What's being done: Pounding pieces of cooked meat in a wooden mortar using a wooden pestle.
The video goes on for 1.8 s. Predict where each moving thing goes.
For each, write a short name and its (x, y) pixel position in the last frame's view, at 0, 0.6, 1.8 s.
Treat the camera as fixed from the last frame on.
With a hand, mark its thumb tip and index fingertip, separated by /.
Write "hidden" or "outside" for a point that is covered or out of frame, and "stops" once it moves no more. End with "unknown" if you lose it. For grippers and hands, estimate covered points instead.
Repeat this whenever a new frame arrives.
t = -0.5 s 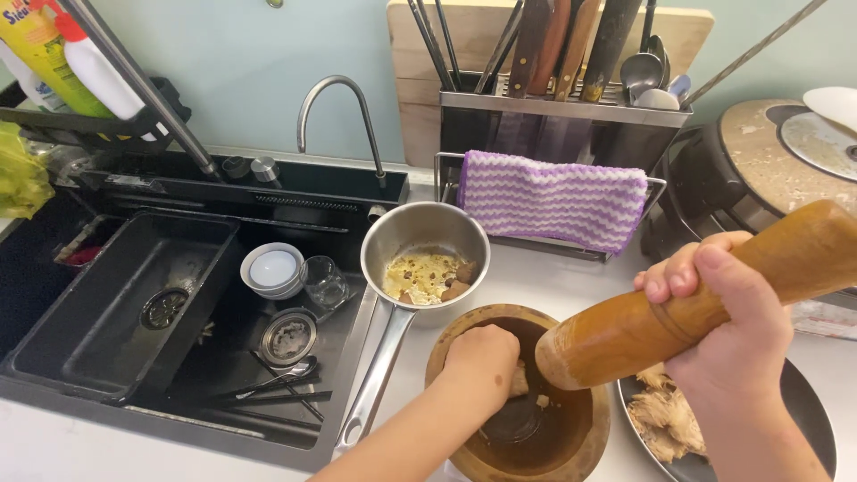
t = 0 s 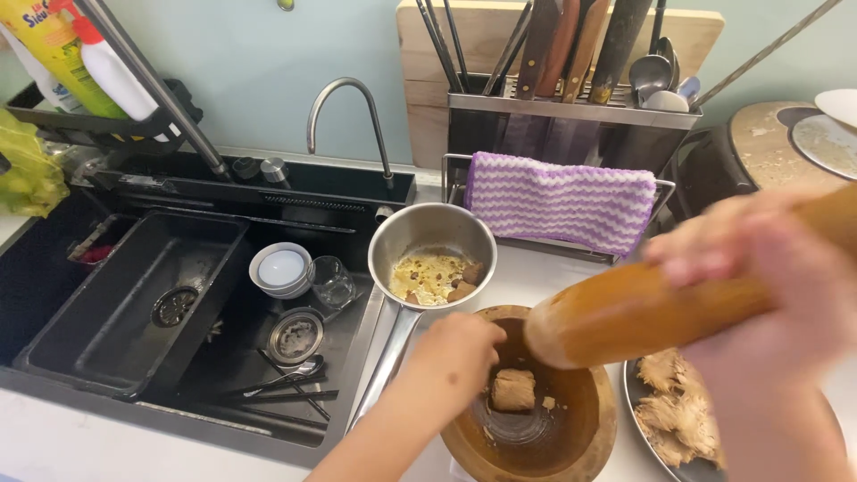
wooden pestle: (690, 293) (538, 345) (615, 285)
left hand: (482, 356)/(494, 345) (467, 334)/(478, 317) (468, 335)/(473, 319)
right hand: (743, 229)/(731, 261) (566, 274)/(565, 288) (599, 242)/(605, 253)

